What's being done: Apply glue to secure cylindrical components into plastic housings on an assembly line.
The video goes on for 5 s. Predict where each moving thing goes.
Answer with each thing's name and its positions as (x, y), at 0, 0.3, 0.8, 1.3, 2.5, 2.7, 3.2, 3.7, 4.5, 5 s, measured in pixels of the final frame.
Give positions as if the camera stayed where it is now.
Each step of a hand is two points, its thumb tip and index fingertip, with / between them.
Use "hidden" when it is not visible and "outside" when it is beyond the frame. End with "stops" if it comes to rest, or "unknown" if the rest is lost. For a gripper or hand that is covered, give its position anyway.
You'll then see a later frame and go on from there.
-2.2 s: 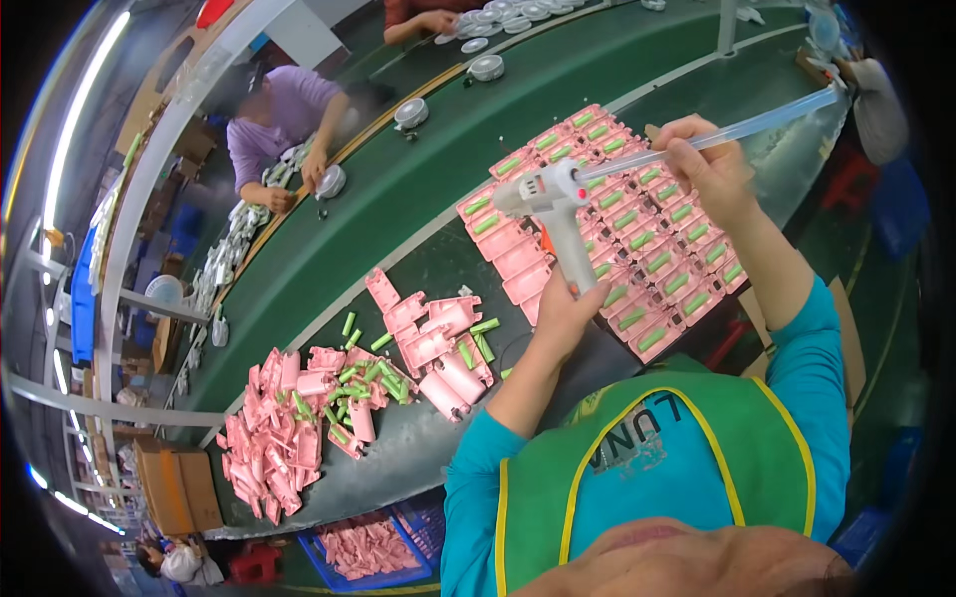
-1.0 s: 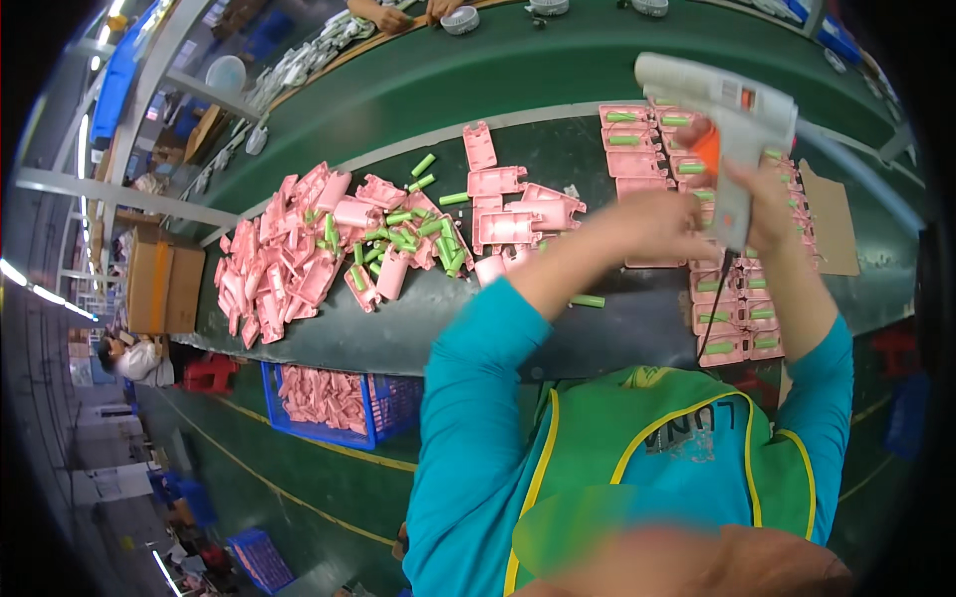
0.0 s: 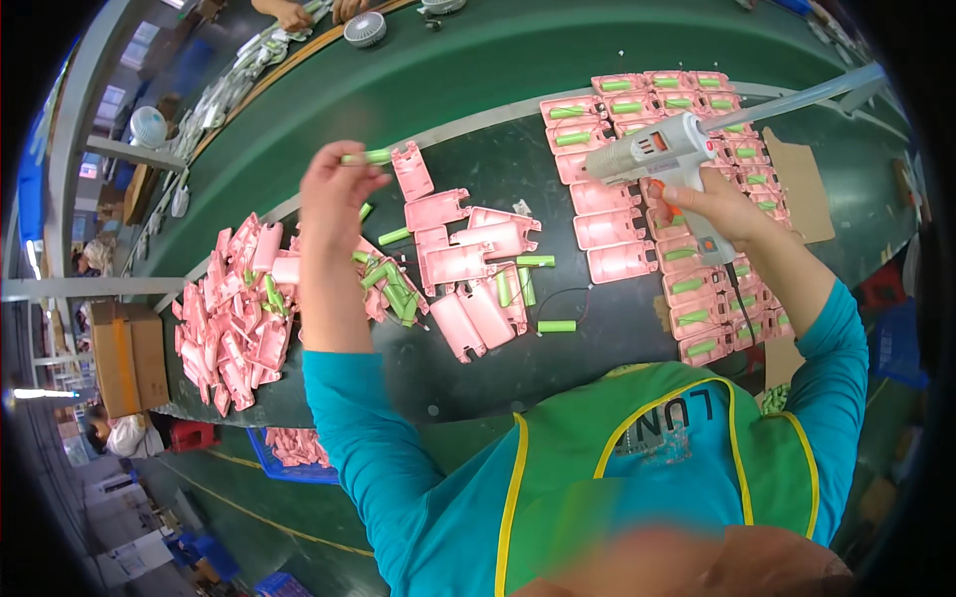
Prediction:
white hot glue gun: (669, 161) (681, 164) (690, 166) (684, 165) (688, 182) (687, 191) (689, 200) (699, 203) stops
translucent glue stick: (792, 100) (808, 116) (822, 144) (815, 140) (820, 148) (825, 158) (824, 165) (828, 172) stops
green cylindrical battery: (367, 157) (551, 156) (584, 164) stops
green cylindrical battery: (364, 212) (364, 212) (364, 212) (364, 212) (364, 206) (335, 172) (409, 195) (586, 195) (595, 196) (597, 193)
green cylindrical battery: hidden hidden hidden hidden hidden (370, 244) (547, 185) (544, 171) hidden hidden
left hand: (361, 159)/(361, 145) (547, 159)/(537, 153) (577, 168)/(573, 162) (581, 168)/(576, 163) (362, 213)/(350, 205) (347, 178)/(334, 163) (406, 180)/(411, 179) (586, 205)/(579, 192) (593, 201)/(590, 193) (593, 200)/(588, 194)
right hand: (666, 191)/(655, 188) (681, 200)/(671, 193) (690, 196)/(676, 192) (679, 198)/(669, 195) (698, 209)/(687, 212) (690, 227)/(677, 223) (690, 240)/(687, 231) (709, 228)/(688, 222) (710, 227)/(687, 220) (705, 229)/(690, 229)

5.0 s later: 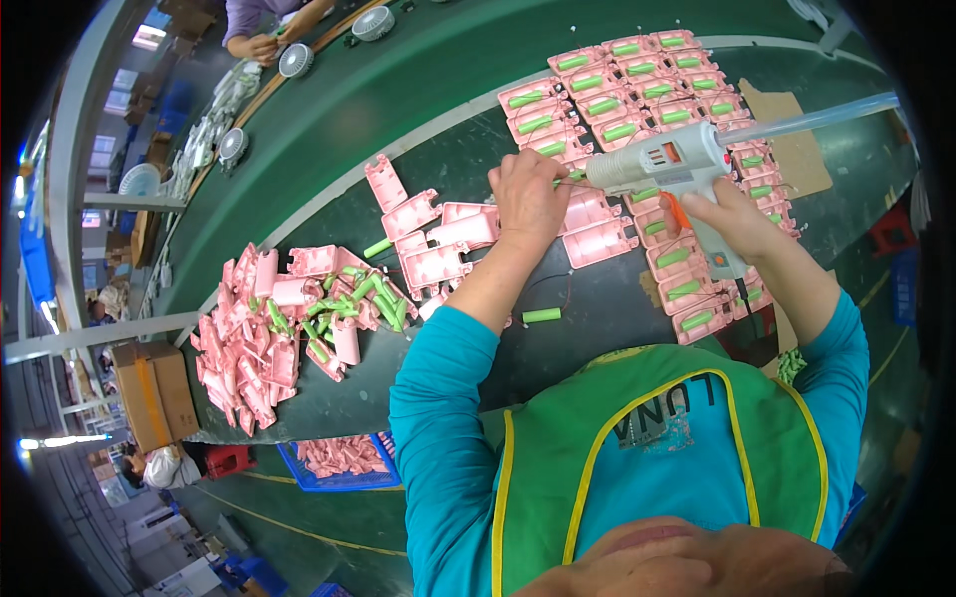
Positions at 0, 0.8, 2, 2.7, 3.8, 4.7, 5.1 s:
white hot glue gun: (675, 167) (690, 191) (701, 210) (684, 204) (689, 249) (713, 252) (703, 242)
translucent glue stick: (810, 121) (831, 150) (837, 175) (822, 171) (830, 213) (842, 223) (836, 219)
green cylindrical battery: hidden (516, 185) (578, 215) stops
green cylindrical battery: (519, 248) (519, 248) hidden hidden (499, 217) (599, 239) (599, 242)
left hand: (568, 183)/(562, 178) (496, 191)/(498, 180) (574, 221)/(569, 206) (568, 212)/(562, 208) (499, 224)/(493, 215) (587, 249)/(584, 240) (585, 247)/(584, 242)
right hand: (681, 198)/(670, 199) (705, 229)/(674, 212) (710, 249)/(683, 224) (683, 241)/(668, 223) (693, 287)/(670, 268) (717, 289)/(694, 262) (701, 280)/(685, 260)

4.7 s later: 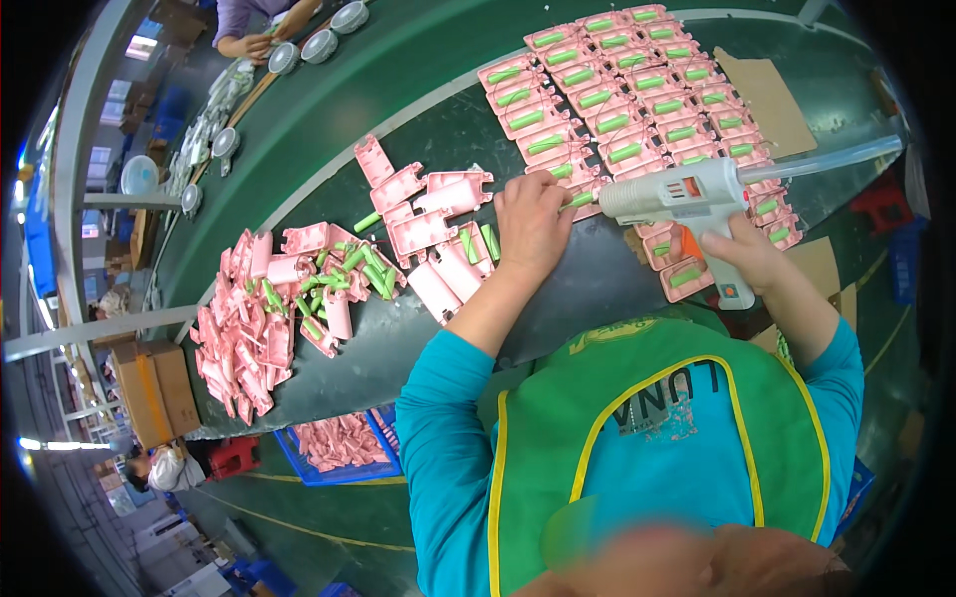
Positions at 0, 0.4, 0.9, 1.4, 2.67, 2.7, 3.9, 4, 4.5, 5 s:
white hot glue gun: (693, 201) (681, 193) (693, 200) (721, 183) (755, 196) (754, 196) (742, 196) stops
translucent glue stick: (820, 161) (814, 159) (816, 169) (835, 182) (853, 239) (852, 240) (838, 230) stops
pink plastic housing: (457, 179) (457, 179) (457, 179) (457, 179) (500, 177) (522, 197) (583, 222) stops
pink plastic housing: (450, 199) (450, 199) (450, 199) (450, 199) (489, 166) (513, 181) (603, 268) (608, 274) (616, 276) (609, 263)
left hand: (570, 212)/(566, 203) (568, 211)/(566, 205) (570, 227)/(564, 219) (558, 217)/(552, 214) (507, 177)/(476, 114) (528, 190)/(505, 127) (571, 298)/(569, 293) (576, 300)/(569, 287) (606, 295)/(605, 267) (591, 258)/(593, 237)
right hand: (699, 235)/(676, 215) (683, 228)/(666, 214) (695, 237)/(675, 221) (729, 217)/(698, 202) (759, 232)/(725, 202) (759, 233)/(725, 203) (747, 232)/(711, 208) stops

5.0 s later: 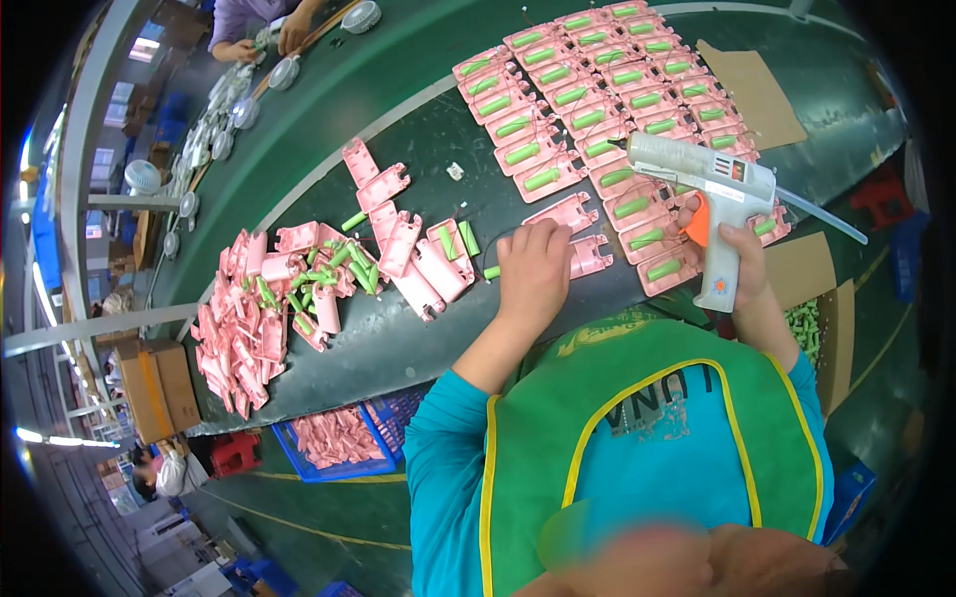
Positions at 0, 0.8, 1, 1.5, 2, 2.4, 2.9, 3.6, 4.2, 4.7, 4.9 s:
white hot glue gun: (720, 185) (668, 209) (647, 211) (662, 210) (674, 209) (671, 205) (681, 208) (665, 247) (681, 247) (680, 239) (678, 231)
translucent glue stick: (823, 213) (799, 177) (783, 166) (801, 182) (809, 184) (805, 179) (815, 181) (800, 213) (812, 219) (805, 210) (806, 209)
green cylindrical battery: (493, 272) (508, 265) (503, 262) (549, 218) (560, 206) (562, 205) (554, 208) stops
green cylindrical battery: (469, 237) (469, 237) (469, 237) (469, 237) (469, 237) (469, 237) (468, 236) (480, 246) (570, 244) (580, 244) (579, 243)
left hand: (569, 253)/(569, 231) (510, 268)/(506, 254) (501, 276)/(499, 257) (546, 230)/(543, 212) (562, 218)/(556, 205) (562, 216)/(556, 207) (492, 248)/(476, 240) (492, 252)/(472, 234) (562, 258)/(563, 256) (569, 252)/(573, 238) (569, 252)/(576, 235)
right hand: (726, 224)/(690, 201) (675, 249)/(650, 223) (653, 250)/(632, 229) (661, 255)/(651, 232) (677, 249)/(658, 219) (670, 245)/(654, 223) (687, 252)/(666, 220) (666, 292)/(647, 268) (681, 294)/(662, 256) (687, 281)/(660, 251) (686, 274)/(657, 241)

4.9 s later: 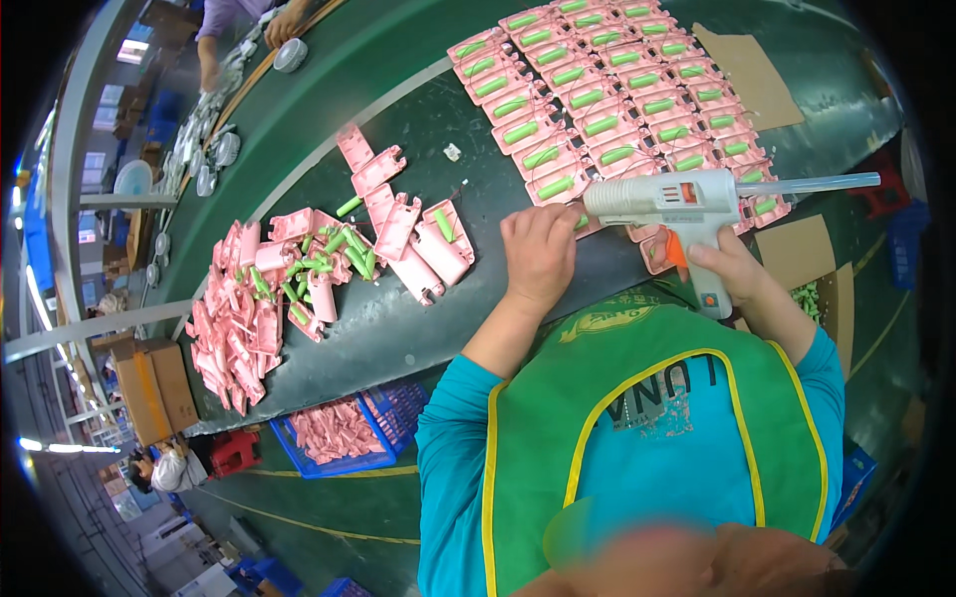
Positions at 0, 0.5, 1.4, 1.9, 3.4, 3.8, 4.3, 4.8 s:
white hot glue gun: (681, 207) (683, 205) (684, 224) (693, 233) (726, 185) (733, 191) (726, 188) (724, 188)
translucent glue stick: (808, 185) (807, 185) (816, 201) (821, 209) (833, 221) (832, 226) (826, 220) (823, 219)
green cylindrical battery: (444, 225) (444, 225) (444, 225) (444, 225) (354, 238) (370, 214) stops
pink plastic housing: (438, 254) (438, 254) (438, 254) (438, 254) (377, 223) (419, 203) (502, 246) (504, 290)
left hand: (570, 231)/(577, 214) (576, 235)/(572, 225) (577, 231)/(571, 223) (573, 227)/(569, 218) (374, 244)/(380, 238) (405, 229)/(412, 227) (496, 283)/(497, 273) (491, 261)/(485, 258)
right hand: (691, 250)/(660, 218) (690, 247)/(663, 215) (685, 265)/(663, 241) (690, 275)/(674, 249) (736, 228)/(698, 202) stops

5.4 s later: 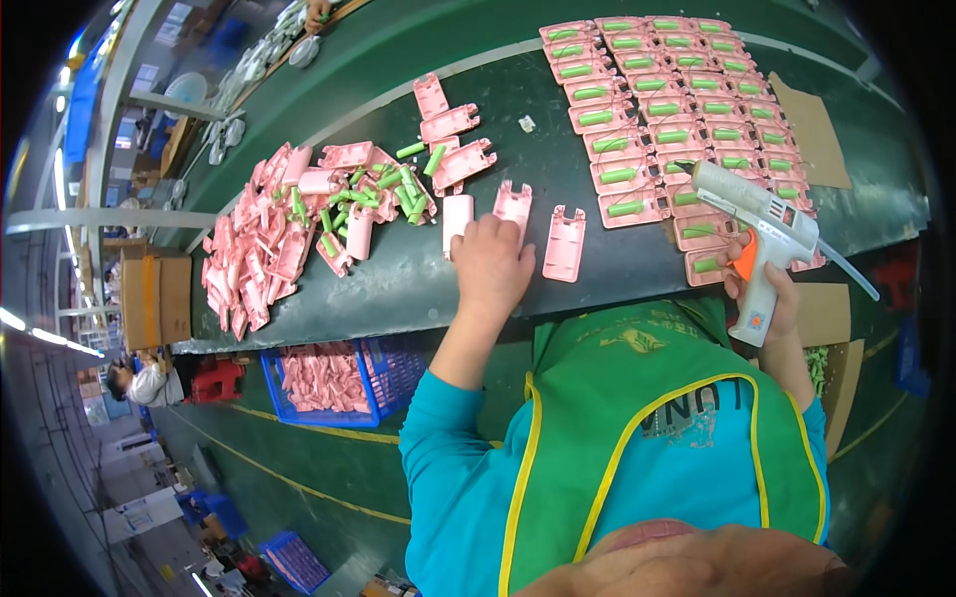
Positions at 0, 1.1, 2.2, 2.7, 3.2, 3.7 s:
white hot glue gun: (768, 225) (767, 251) (736, 270) (737, 258) (749, 260) (752, 272)
translucent glue stick: (850, 269) (862, 290) (852, 272) (856, 254) (855, 271) (855, 290)
pink plastic housing: (511, 210) (650, 237) (640, 240) stops
pink plastic housing: (563, 243) (658, 272) (648, 276) stops
left hand: (528, 250)/(515, 239) (634, 262)/(637, 254) (572, 254)/(571, 245) (441, 149)/(432, 144) (566, 239)/(558, 226) (574, 245)/(566, 233)
right hand: (772, 266)/(742, 235) (763, 298)/(735, 261) (730, 314)/(719, 266) (747, 303)/(721, 269) (751, 302)/(731, 265) (752, 312)/(732, 279)

